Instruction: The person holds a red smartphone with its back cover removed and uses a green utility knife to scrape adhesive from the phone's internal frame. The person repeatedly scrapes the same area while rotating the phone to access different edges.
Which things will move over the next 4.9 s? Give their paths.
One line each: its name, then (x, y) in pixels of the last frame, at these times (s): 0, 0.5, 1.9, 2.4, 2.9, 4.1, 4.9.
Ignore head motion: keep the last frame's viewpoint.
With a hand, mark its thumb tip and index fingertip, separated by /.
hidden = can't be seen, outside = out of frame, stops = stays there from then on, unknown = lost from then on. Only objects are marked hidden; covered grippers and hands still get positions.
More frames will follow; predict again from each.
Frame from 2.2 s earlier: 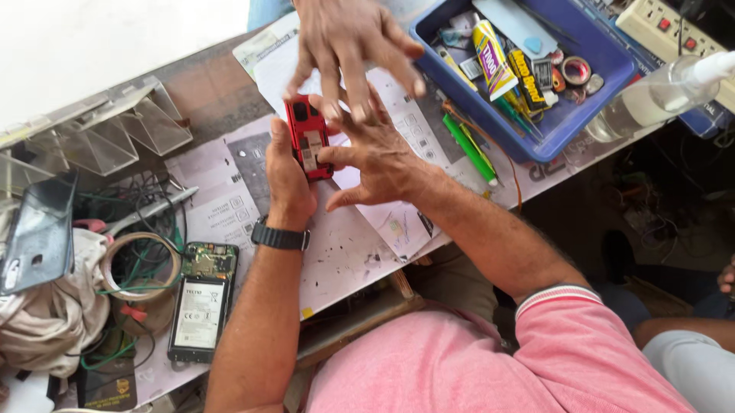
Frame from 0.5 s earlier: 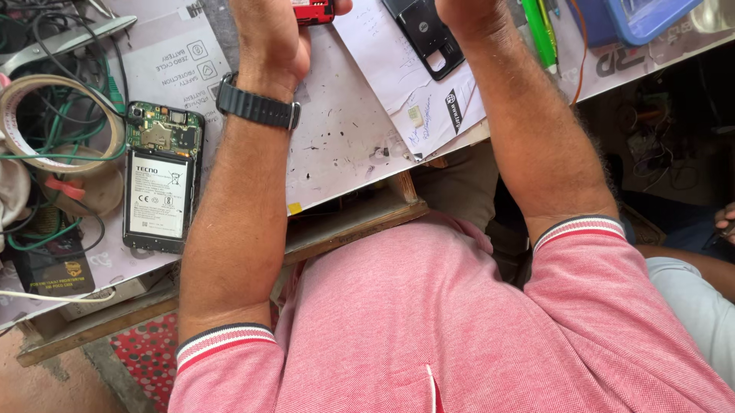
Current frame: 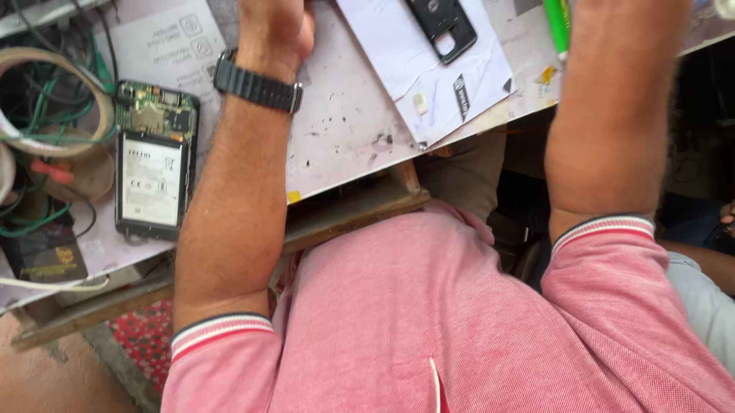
green utility knife: (556, 23) (556, 23) outside outside outside (532, 12) outside

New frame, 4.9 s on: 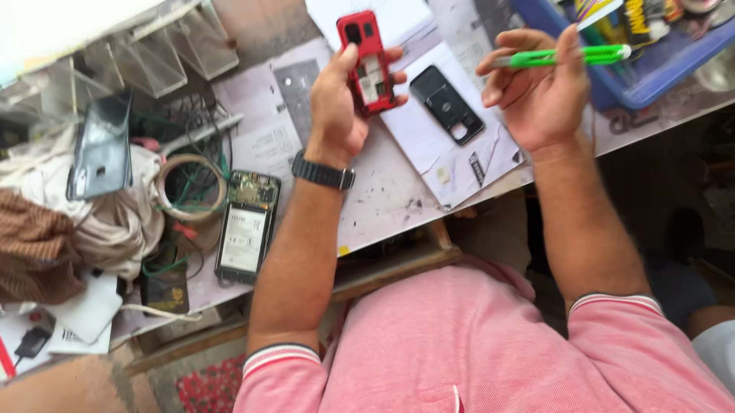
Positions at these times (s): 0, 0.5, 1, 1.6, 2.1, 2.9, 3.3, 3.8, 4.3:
red phone without back cover: (367, 62) (365, 63) (360, 67) (361, 79) (354, 72) (369, 86) (384, 82) (396, 87) (393, 87)
green utility knife: (557, 57) (557, 70) (557, 82) (569, 71) (541, 105) (476, 114) (487, 92) (479, 100) (478, 106)
left hand: (343, 46)/(371, 38) (343, 41)/(374, 36) (341, 45)/(370, 40) (333, 57)/(364, 49) (333, 53)/(361, 50) (345, 65)/(376, 54) (361, 72)/(388, 46) (372, 79)/(400, 53) (370, 75)/(397, 52)
right hand: (577, 27)/(506, 47) outside (519, 66)/(497, 65) (556, 69)/(528, 59) (507, 91)/(494, 69) (444, 107)/(447, 71) (450, 82)/(435, 73) (426, 91)/(434, 74) (427, 98)/(433, 81)

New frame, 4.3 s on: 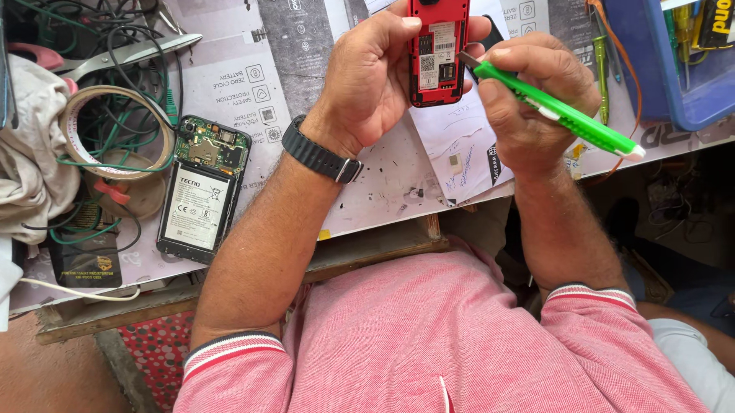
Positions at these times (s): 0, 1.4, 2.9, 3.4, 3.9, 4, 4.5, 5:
red phone without back cover: (438, 46) (447, 31) (446, 27) (445, 28) (444, 30) stops
green utility knife: (554, 107) (511, 110) (517, 107) (511, 113) stops
left hand: (409, 21)/outside (423, 44)/outside (423, 44)/outside stops
right hand: (483, 75)/(502, 56) (450, 68)/(472, 56) (453, 64)/(477, 53) (448, 72)/(467, 57) (443, 79)/(460, 66) (445, 77)/(460, 65) (447, 75)/(460, 65) (447, 75)/(466, 68)

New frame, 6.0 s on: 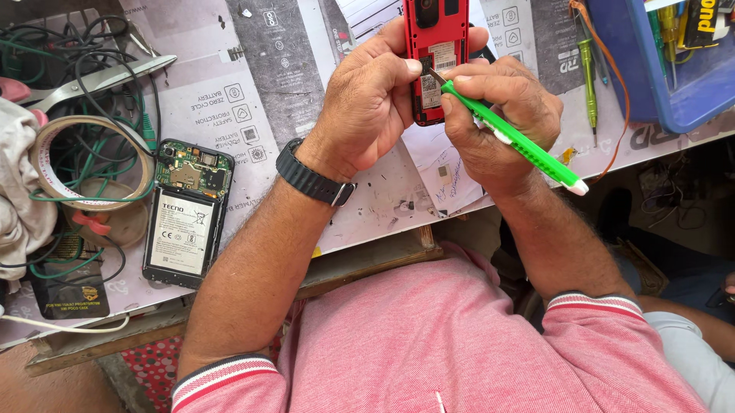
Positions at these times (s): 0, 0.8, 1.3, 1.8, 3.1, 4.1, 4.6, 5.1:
red phone without back cover: hidden (436, 57) (434, 59) (449, 88) (414, 141) (416, 139) (415, 137) (400, 124)
green utility knife: (510, 135) (507, 137) (513, 138) (544, 159) (503, 160) (494, 161) (495, 156) (494, 180)
right hand: (443, 94)/(465, 86) (440, 96)/(462, 84) (446, 94)/(468, 86) (464, 116)/(494, 108) (441, 158)/(450, 145) (434, 157)/(444, 140) (435, 154)/(445, 139) (440, 160)/(450, 143)

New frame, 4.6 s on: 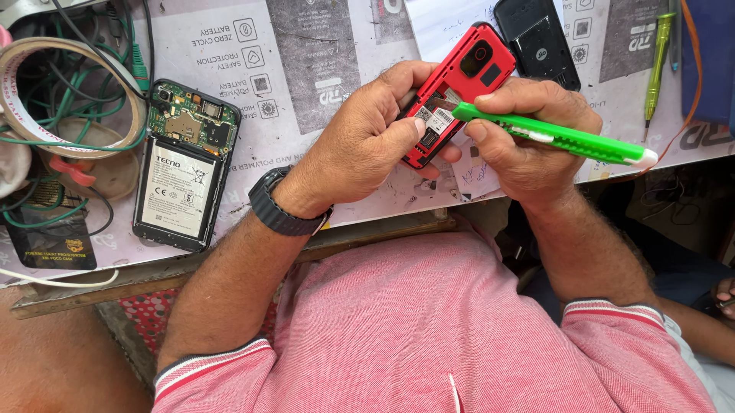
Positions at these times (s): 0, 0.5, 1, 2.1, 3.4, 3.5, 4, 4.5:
red phone without back cover: (452, 95) (437, 75) (444, 71) (436, 65) (441, 65) (443, 66) (444, 71) (447, 104)
green utility knife: (549, 134) (547, 169) (547, 134) (527, 148) (546, 103) (548, 100) (554, 87) (601, 120)
left hand: (418, 121)/(454, 74) (417, 116)/(436, 55) (424, 116)/(445, 43) (432, 116)/(432, 49) (428, 119)/(439, 41) (428, 119)/(442, 43) (422, 126)/(442, 40) (415, 131)/(447, 59)
right hand: (472, 119)/(489, 102) (481, 131)/(500, 113) (472, 108)/(492, 92) (458, 113)/(485, 99) (469, 100)/(482, 88) (471, 101)/(482, 88) (487, 97)/(487, 78) (492, 130)/(509, 99)

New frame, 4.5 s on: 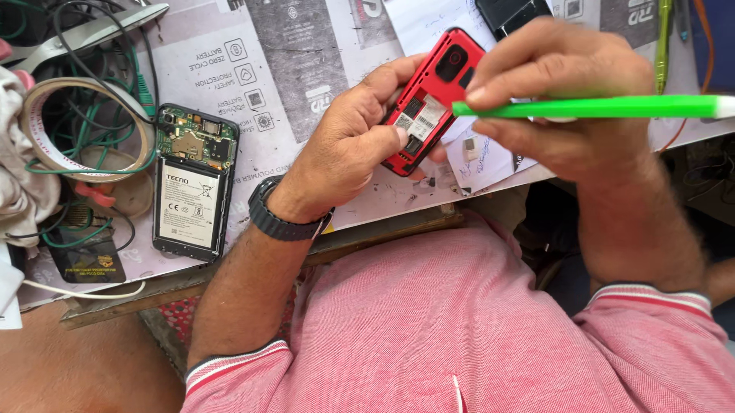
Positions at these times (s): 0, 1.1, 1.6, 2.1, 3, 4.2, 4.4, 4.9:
red phone without back cover: (433, 102) (434, 115) (432, 112) (429, 109) (431, 117) (419, 123) (373, 148) (370, 97)
green utility knife: (588, 108) (532, 49) (555, 44) (587, 58) (547, 80) (643, 106) (549, 138) (580, 93)
left hand: (402, 132)/(431, 57) (407, 135)/(443, 77) (405, 137)/(436, 82) (406, 133)/(435, 79) (410, 133)/(441, 81) (393, 149)/(413, 98) (354, 167)/(371, 117) (350, 129)/(380, 69)
right hand: (478, 126)/(489, 94) (466, 100)/(479, 59) (485, 95)/(503, 49) (483, 99)/(504, 65) (462, 117)/(475, 87) (589, 116)/(589, 93) (522, 120)/(513, 84) (516, 22)/outside

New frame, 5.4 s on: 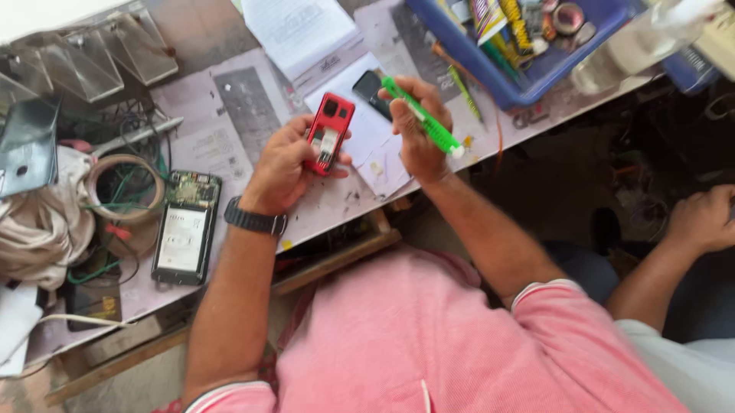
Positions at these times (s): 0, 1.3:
red phone without back cover: (328, 134) (367, 148)
green utility knife: (420, 115) (453, 151)
left hand: (319, 156)/(334, 127) (352, 160)/(369, 134)
right hand: (393, 97)/(397, 76) (414, 160)/(416, 145)

